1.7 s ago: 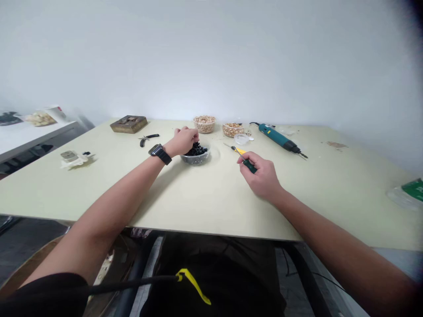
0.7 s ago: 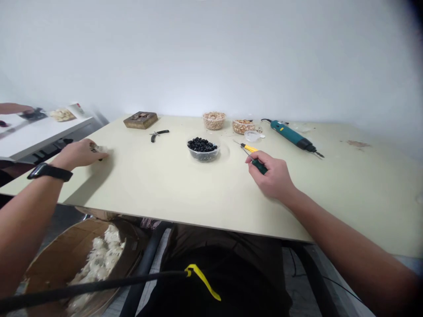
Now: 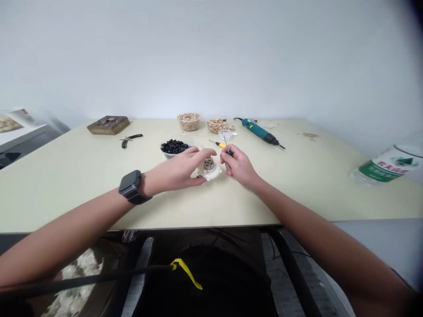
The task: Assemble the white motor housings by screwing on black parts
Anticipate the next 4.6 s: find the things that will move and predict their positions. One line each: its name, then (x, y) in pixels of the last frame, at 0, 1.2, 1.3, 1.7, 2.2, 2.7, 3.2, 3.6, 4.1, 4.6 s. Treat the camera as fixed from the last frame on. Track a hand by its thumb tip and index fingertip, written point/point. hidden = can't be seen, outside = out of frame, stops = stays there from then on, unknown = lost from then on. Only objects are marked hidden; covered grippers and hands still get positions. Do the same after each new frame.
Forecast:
white motor housing with black fitting: (210, 169) (212, 154) (212, 155) (207, 160) (207, 163) (205, 162) (199, 162) (198, 164) (198, 167) (198, 168)
green-handled screwdriver: (229, 151) (230, 154) (230, 157) (227, 159) (223, 162) (221, 166) (222, 162) (221, 159) (221, 166) (221, 166)
left hand: (203, 177)/(216, 159) (205, 156)/(201, 155) (205, 154)/(200, 156) (201, 152)/(195, 156) (203, 151)/(208, 155) (216, 165)/(208, 158) (206, 172)/(199, 154) (204, 174)/(201, 159) (199, 176)/(200, 161) (197, 175)/(198, 160)
right hand: (219, 153)/(224, 156) (216, 158)/(224, 155) (216, 156)/(224, 156) (212, 164)/(212, 156) (208, 167)/(210, 162) (206, 171)/(207, 164) (208, 166)/(209, 166) (214, 163)/(216, 166) (210, 165)/(213, 171) (210, 166)/(210, 168)

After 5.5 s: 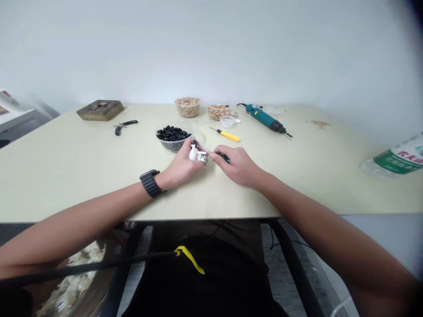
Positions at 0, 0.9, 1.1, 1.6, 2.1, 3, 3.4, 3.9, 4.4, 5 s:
green-handled screwdriver: (221, 156) (222, 158) (222, 158) (223, 160) (213, 156) (211, 154) (220, 156) (226, 149) stops
left hand: (205, 166)/(198, 149) (205, 174)/(198, 152) (205, 175)/(198, 153) (203, 176)/(200, 154) (201, 174)/(199, 153) (200, 172)/(202, 152) stops
right hand: (211, 155)/(216, 163) (213, 156)/(220, 163) (213, 157)/(222, 165) (212, 157)/(224, 168) (207, 156)/(225, 164) (209, 155)/(220, 167) (209, 156)/(222, 164) (218, 154)/(220, 157) (215, 155)/(220, 161) (217, 152)/(226, 161)

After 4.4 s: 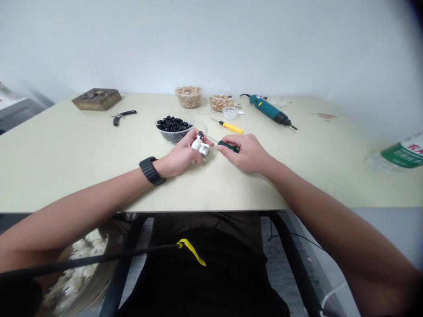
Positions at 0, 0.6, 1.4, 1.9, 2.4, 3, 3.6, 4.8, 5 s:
white motor housing with black fitting: (201, 147) (200, 148) (199, 147) (198, 146) (198, 147) (205, 154) (201, 149) stops
green-handled screwdriver: (226, 145) (228, 144) (226, 146) (224, 148) (225, 148) (222, 148) (229, 147) (225, 148) (216, 148)
left hand: (202, 162)/(199, 141) (201, 163)/(197, 139) (197, 159)/(199, 141) (197, 159)/(199, 142) (196, 160)/(199, 142) (202, 168)/(206, 145) (198, 161)/(199, 144) stops

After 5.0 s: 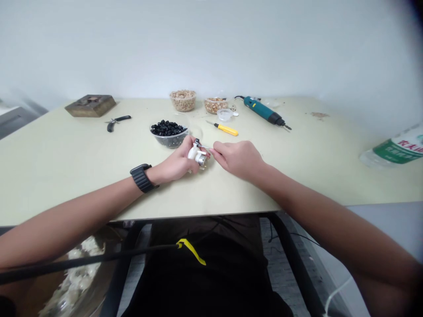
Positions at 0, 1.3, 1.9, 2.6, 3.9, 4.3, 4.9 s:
green-handled screwdriver: (211, 151) (221, 152) (223, 146) (215, 145) stops
left hand: (199, 171)/(195, 147) (197, 169)/(197, 146) (205, 163)/(191, 143) (207, 161)/(196, 140) (176, 120)/(172, 120) (206, 159)/(205, 132) (208, 158)/(196, 141)
right hand: (210, 151)/(216, 155) (208, 148)/(222, 159) (223, 148)/(218, 136) (232, 148)/(214, 129) (232, 144)/(218, 115) (231, 141)/(216, 128) (228, 142)/(215, 131)

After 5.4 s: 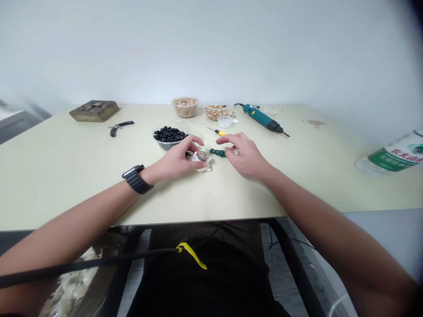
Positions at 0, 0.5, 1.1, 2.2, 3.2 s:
left hand: (208, 165)/(202, 150) (204, 165)/(198, 160) (177, 134)/(183, 130) (170, 125)/(172, 129) (184, 130)/(181, 128)
right hand: (227, 151)/(215, 145) (227, 151)/(215, 148) (228, 150)/(216, 149) (228, 152)/(216, 156) (227, 152)/(216, 157)

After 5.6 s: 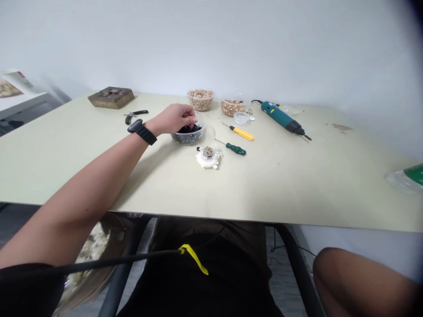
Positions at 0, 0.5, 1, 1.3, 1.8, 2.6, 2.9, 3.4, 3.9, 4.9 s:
small black plastic part: hidden hidden hidden hidden hidden hidden hidden (197, 117) (216, 117) (232, 127)
left hand: (194, 121)/(191, 123) (195, 125)/(193, 124) (194, 123)/(195, 121) (197, 135)/(198, 133) (192, 133)/(192, 129) (195, 131)/(195, 129) (194, 133)/(193, 131) (198, 123)/(195, 120) (214, 118)/(215, 117) (241, 130)/(236, 130)

